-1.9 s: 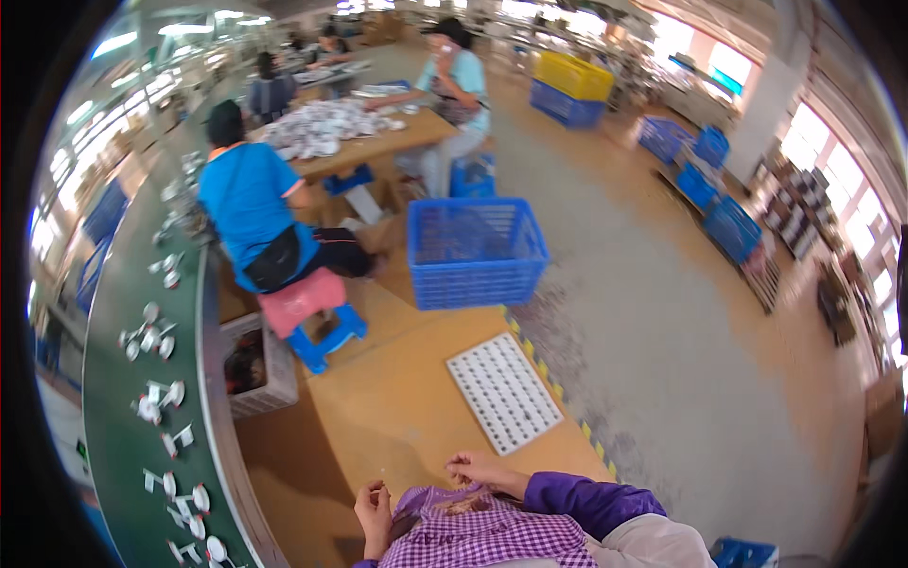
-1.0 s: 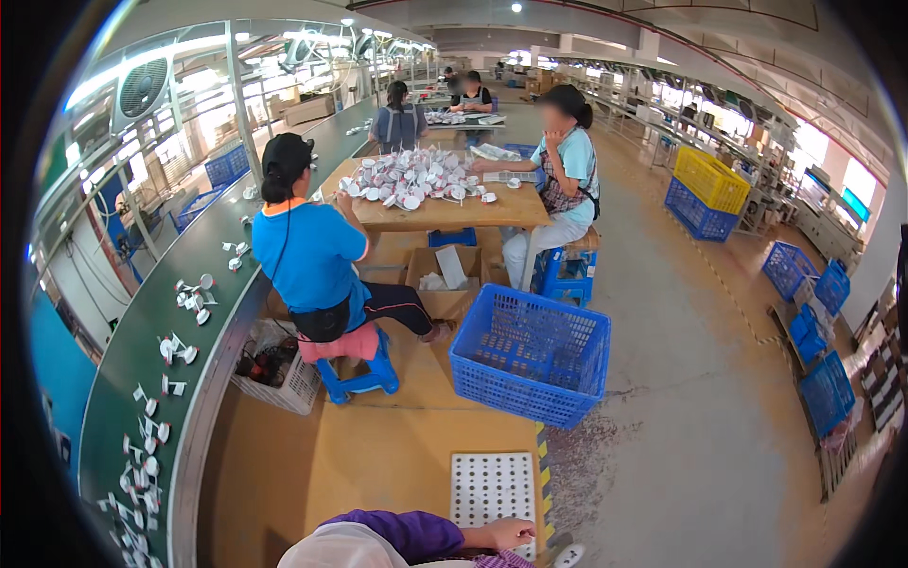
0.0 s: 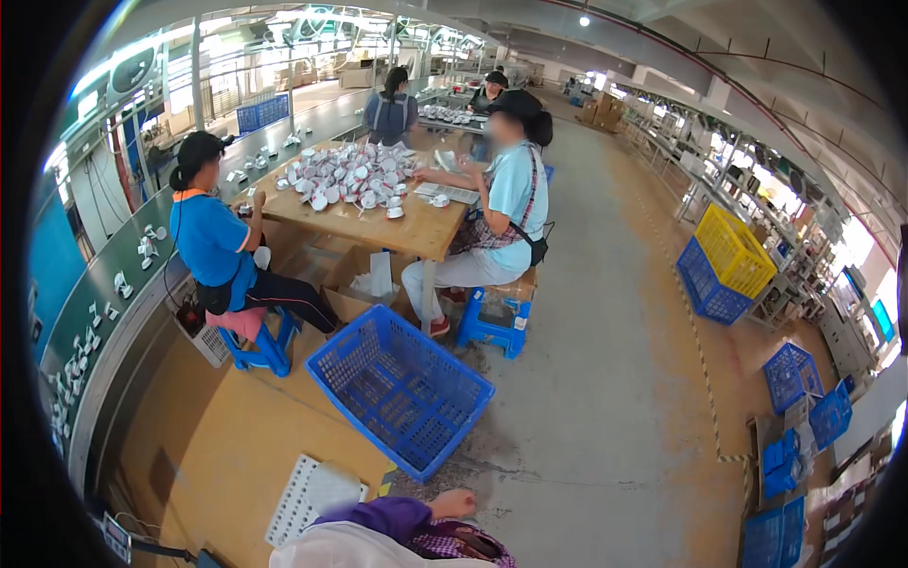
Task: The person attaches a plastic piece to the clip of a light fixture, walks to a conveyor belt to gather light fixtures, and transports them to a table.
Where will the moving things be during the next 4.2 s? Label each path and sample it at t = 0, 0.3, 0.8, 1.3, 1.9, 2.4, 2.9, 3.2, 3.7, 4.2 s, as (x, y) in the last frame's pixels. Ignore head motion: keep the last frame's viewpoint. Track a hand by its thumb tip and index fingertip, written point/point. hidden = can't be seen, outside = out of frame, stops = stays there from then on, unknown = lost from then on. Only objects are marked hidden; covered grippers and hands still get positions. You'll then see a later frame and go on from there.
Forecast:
left hand: (475, 508)/(474, 502) (581, 461)/(578, 459) (588, 387)/(585, 393) (608, 295)/(605, 300) (605, 244)/(602, 248) (598, 201)/(595, 205) (588, 183)/(587, 186) (577, 175)/(576, 178) (562, 153)/(560, 156) (540, 140)/(538, 143)
right hand: outside (617, 524)/(617, 526) (696, 379)/(691, 385) (665, 332)/(663, 337) (661, 254)/(659, 258) (651, 227)/(649, 231) (631, 190)/(630, 194) (610, 165)/(610, 168) (595, 158)/(595, 159) (559, 142)/(559, 143)

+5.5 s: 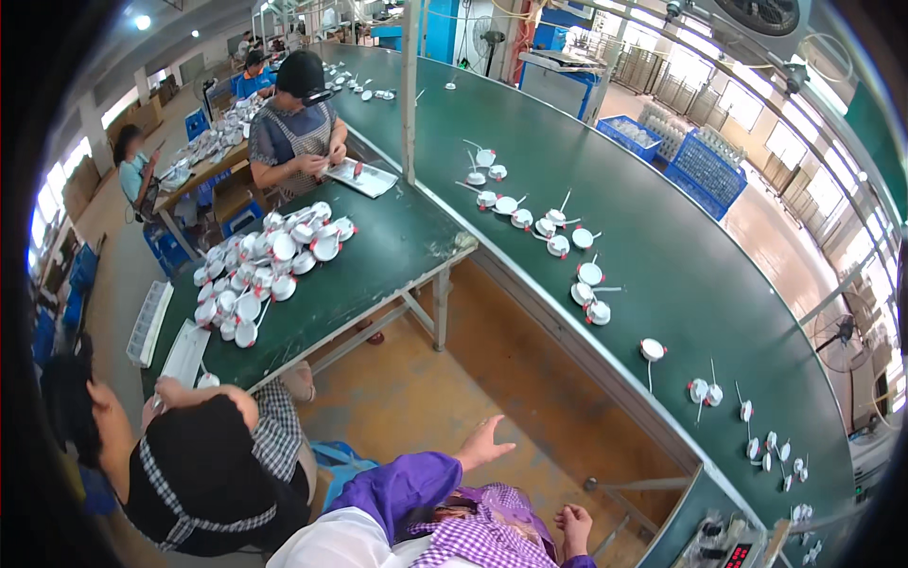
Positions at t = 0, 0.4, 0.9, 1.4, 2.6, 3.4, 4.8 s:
bunch of white round light fixtures with red clips: (484, 170) (484, 170) (484, 170) (486, 169) (500, 195) (441, 180) hidden
bunch of white round light fixtures with red clips: (560, 234) (560, 234) (560, 234) (560, 234) (558, 257) (486, 194) hidden
left hand: (510, 448)/(497, 419) (520, 295)/(508, 272) (483, 164)/(490, 145) (471, 172)/(479, 153) (501, 192)/(491, 197) (436, 181)/(432, 192) (481, 237)/(466, 201)
right hand: (563, 510)/(562, 508) (588, 328)/(587, 325) (559, 231)/(561, 224) (562, 227)/(564, 211) (565, 259)/(569, 264) (499, 201)/(492, 203) (558, 278)/(581, 250)

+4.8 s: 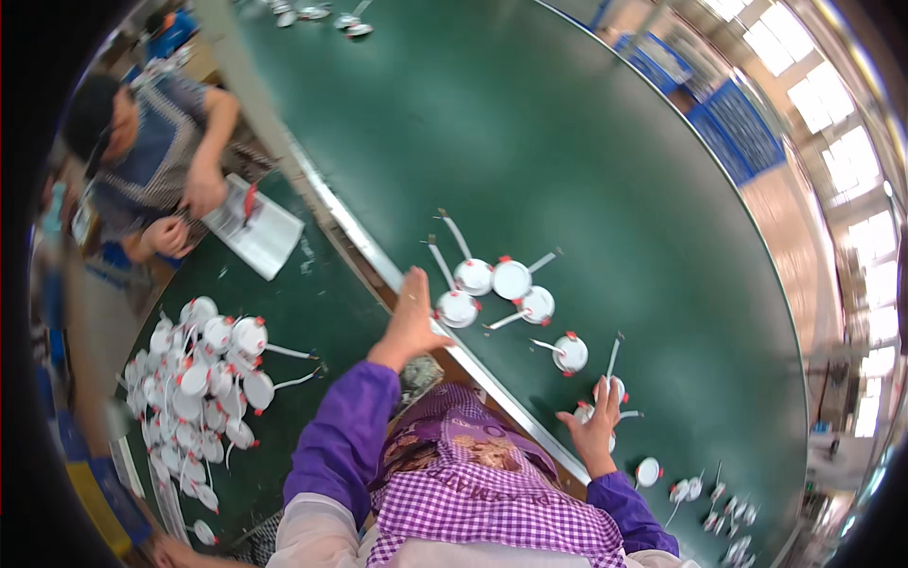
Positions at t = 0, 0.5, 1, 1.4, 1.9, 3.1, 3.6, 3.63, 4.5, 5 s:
bunch of white round light fixtures with red clips: (487, 288) (487, 288) (520, 282) (523, 295) (495, 332) (477, 260) (478, 279) (478, 283) (167, 439) hidden
bunch of white round light fixtures with red clips: (600, 402) (600, 402) (603, 389) (605, 383) (600, 362) (582, 364) (571, 366) (571, 365) (351, 438) (177, 415)
left hand: (450, 340)/(421, 270) (513, 326)/(533, 254) (553, 280)/(546, 264) (544, 265)/(531, 266) (513, 295)/(507, 296) (513, 229)/(503, 224) (539, 235)/(523, 240) (531, 236)/(515, 242) (132, 411)/(142, 419) (161, 413)/(153, 418)
right hand: (563, 417)/(606, 378) (567, 436)/(623, 404) (612, 387)/(624, 372) (620, 348)/(619, 352) (602, 326)/(605, 331) (541, 348)/(578, 317) (562, 334)/(563, 323) (561, 332)/(561, 321) (303, 386)/(304, 384) (177, 434)/(174, 419)

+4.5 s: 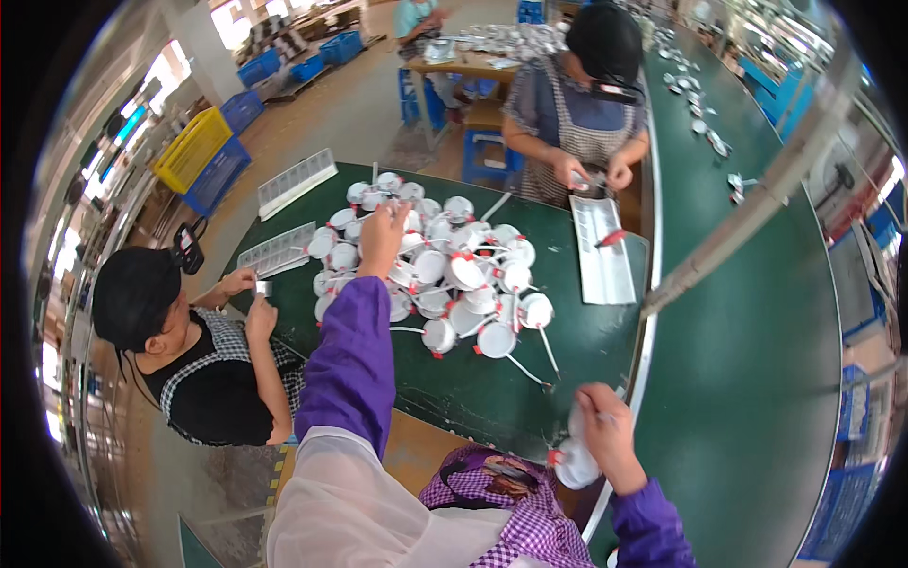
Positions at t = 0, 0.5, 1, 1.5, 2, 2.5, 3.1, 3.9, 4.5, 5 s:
bunch of white round light fixtures with red clips: (575, 454) (435, 260) hidden hidden hidden hidden hidden hidden hidden hidden
left hand: (411, 204)/(401, 215) (413, 234)/(399, 223) (528, 232)/(524, 198) (650, 519)/(631, 506) (637, 550)/(643, 546) outside outside outside outside outside
right hand: (585, 396)/(585, 394) (410, 261)/(420, 253) (551, 374)/(571, 353) outside outside outside outside outside outside unknown

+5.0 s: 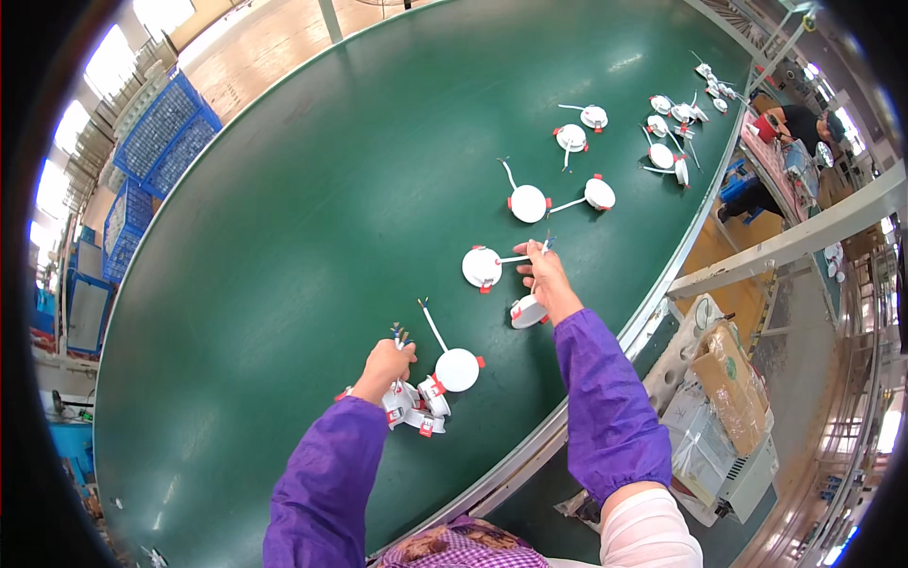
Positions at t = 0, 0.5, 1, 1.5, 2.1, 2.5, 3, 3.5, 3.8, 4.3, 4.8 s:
bunch of white round light fixtures with red clips: (413, 403) (444, 370) (441, 375) (436, 377) (435, 375) (431, 416) (365, 535) outside outside outside hidden
bunch of white round light fixtures with red clips: (526, 308) (610, 220) (557, 181) (540, 213) (545, 198) (509, 265) (401, 427) (299, 549) outside outside outside
left hand: (411, 343)/(410, 359) (448, 334)/(435, 336) (448, 338)/(439, 349) (444, 340)/(428, 337) (431, 334)/(419, 330) (391, 360)/(399, 374) (319, 471)/(308, 456) outside/(276, 563) outside outside unknown
right hand: (532, 237)/(520, 250) (575, 211)/(573, 205) (513, 163)/(519, 167) (543, 157)/(548, 157) (559, 162)/(555, 165) (499, 234)/(499, 228) (357, 437)/(358, 430) outside/(266, 553) outside outside unknown

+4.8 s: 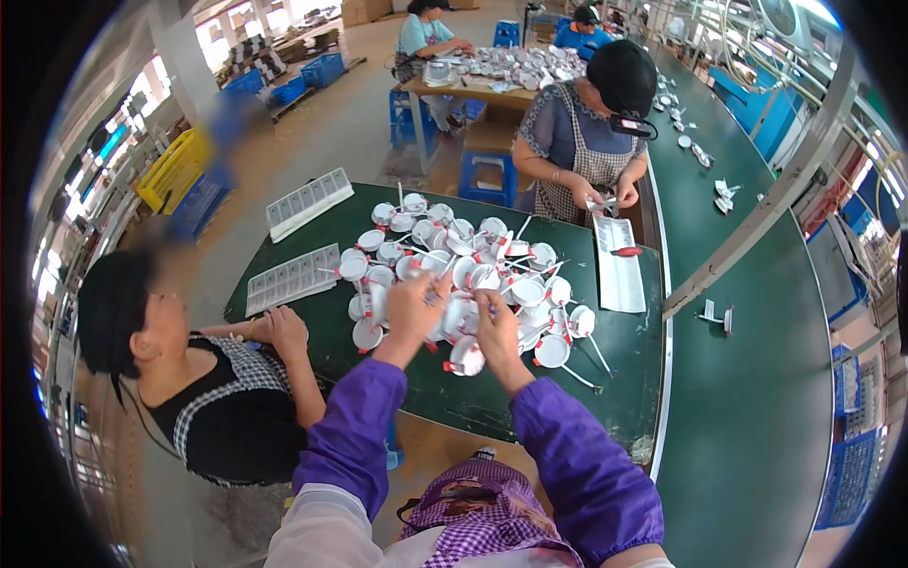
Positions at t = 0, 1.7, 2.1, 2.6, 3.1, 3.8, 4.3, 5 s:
left hand: (449, 275)/(435, 283) outside outside outside outside (223, 560)/(224, 557) (178, 535)/(176, 536) (168, 531)/(172, 534)
right hand: (479, 296)/(477, 292) outside outside (421, 567)/(416, 563) outside (269, 513)/(276, 511) (223, 443)/(225, 439) (161, 456)/(163, 455)

